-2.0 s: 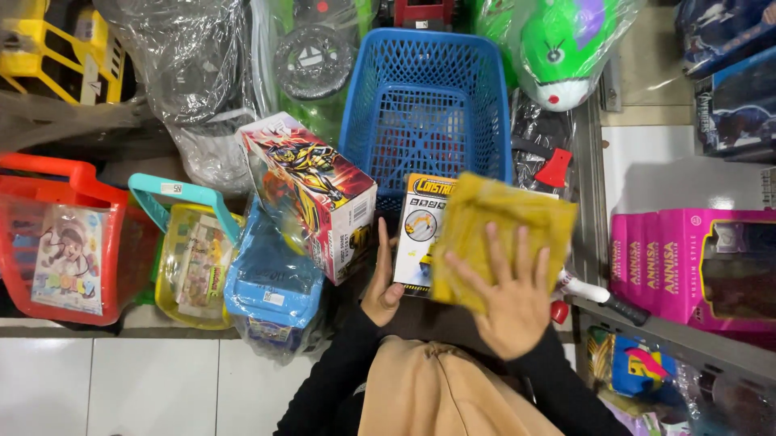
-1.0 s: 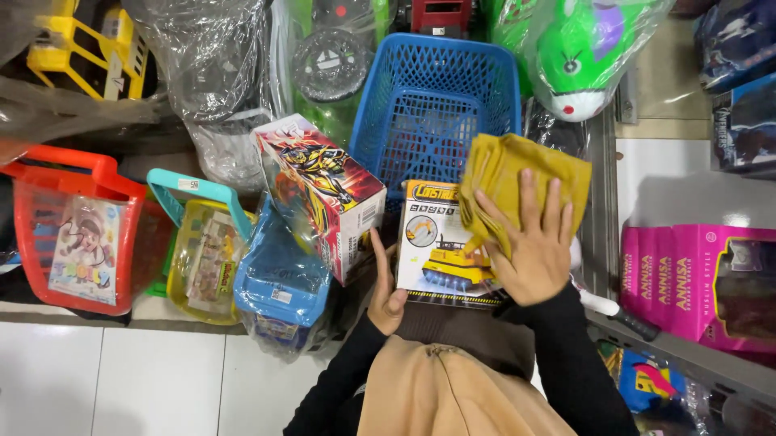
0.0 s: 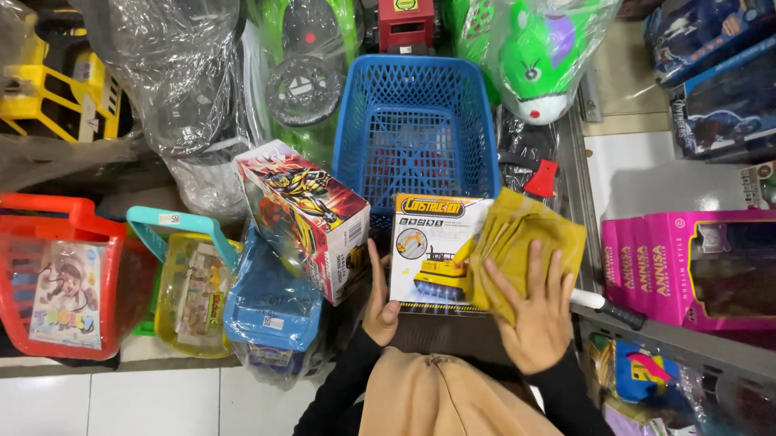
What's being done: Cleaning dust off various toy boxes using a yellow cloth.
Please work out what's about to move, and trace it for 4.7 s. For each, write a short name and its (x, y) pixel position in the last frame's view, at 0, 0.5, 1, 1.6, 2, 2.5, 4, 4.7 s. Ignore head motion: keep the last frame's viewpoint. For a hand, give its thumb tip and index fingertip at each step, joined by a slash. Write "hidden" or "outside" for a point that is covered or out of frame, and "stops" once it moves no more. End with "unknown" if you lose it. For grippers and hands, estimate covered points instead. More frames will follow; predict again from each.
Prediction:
yellow cloth: (525, 252) (485, 251) (518, 232) (622, 265) (629, 268) (587, 248) (511, 236) (476, 279)
white and yellow Construction excavator toy box: (467, 254) (470, 254) (465, 235) (523, 252) (521, 248) (492, 262) (483, 265) (489, 260)
left hand: (395, 303)/(367, 243) (402, 305)/(373, 241) (401, 288)/(389, 234) (484, 285)/(485, 245) (467, 264)/(447, 206) (442, 293)/(421, 233) (426, 315)/(416, 253) (408, 277)/(413, 247)
right hand: (488, 322)/(473, 274) (467, 291)/(453, 248) (487, 297)/(476, 248) (588, 302)/(593, 266) (606, 290)/(596, 267) (580, 284)/(581, 251) (460, 296)/(431, 261) (455, 341)/(426, 303)

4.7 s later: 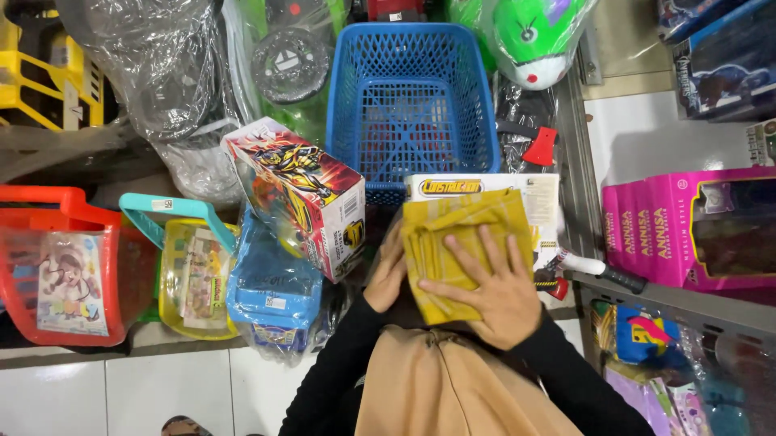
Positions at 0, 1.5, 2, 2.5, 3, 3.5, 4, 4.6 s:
yellow cloth: (467, 252) (519, 220) (516, 194) (439, 213) (474, 190) (465, 245) (467, 268) (515, 217)
white and yellow Construction excavator toy box: (481, 233) (460, 231) (462, 231) (469, 233) (465, 237) (462, 233) stops
left hand: (400, 253)/(404, 223) (404, 273)/(384, 211) (405, 274)/(388, 211) (405, 284)/(392, 221) (408, 279)/(396, 228) (398, 272)/(387, 212) stops
right hand: (448, 314)/(416, 278) (475, 288)/(444, 247) (468, 238)/(457, 187) (426, 247)/(408, 202) (434, 265)/(400, 222) (454, 295)/(427, 248) (470, 315)/(435, 284) (466, 272)/(457, 222)

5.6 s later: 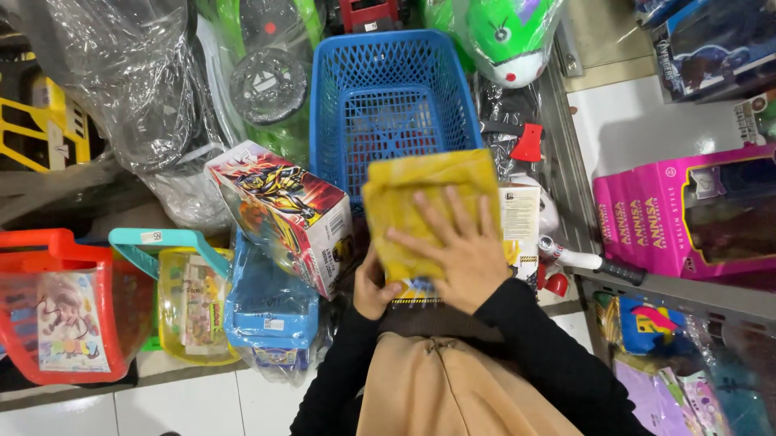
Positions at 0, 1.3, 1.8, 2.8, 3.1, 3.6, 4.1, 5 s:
yellow cloth: (433, 214) (518, 229) (445, 220) (524, 231) (454, 273) (424, 235) (500, 230) (476, 280)
left hand: (389, 265)/(389, 234) (400, 274)/(381, 221) (403, 281)/(384, 224) (403, 282)/(384, 223) (399, 280)/(383, 220) (390, 279)/(389, 231) (400, 287)/(384, 223) (395, 282)/(379, 220)
right hand: (425, 280)/(383, 243) (478, 304)/(450, 261) (435, 256)/(418, 212) (503, 302)/(466, 256) (462, 298)/(441, 261) (425, 280)/(395, 241) (454, 303)/(428, 257) (475, 322)/(447, 279)

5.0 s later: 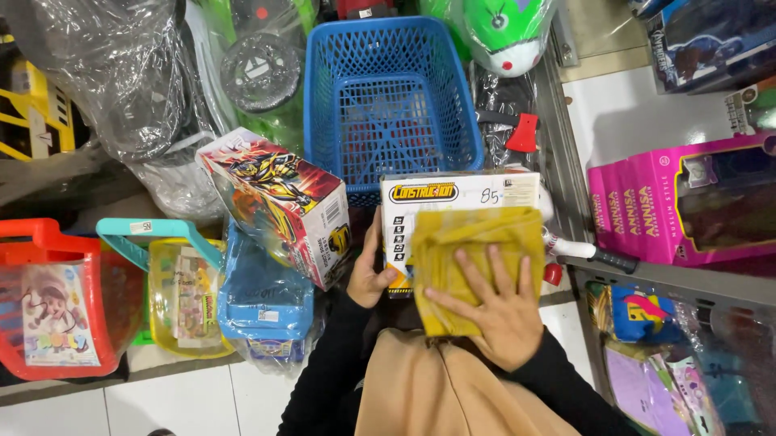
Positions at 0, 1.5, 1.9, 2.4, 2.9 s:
yellow cloth: (478, 269) (498, 237) (580, 194) (568, 203) (583, 199)
white and yellow Construction excavator toy box: (461, 233) (459, 234) (461, 234) (472, 177) (583, 101)
left hand: (396, 271)/(379, 210) (400, 271)/(380, 208) (393, 266)/(374, 204) (397, 210)/(383, 144) (474, 131)/(467, 56)
right hand: (477, 311)/(449, 268) (467, 284)/(453, 235) (581, 223)/(578, 207) (540, 220)/(542, 197) (680, 143)/(629, 118)

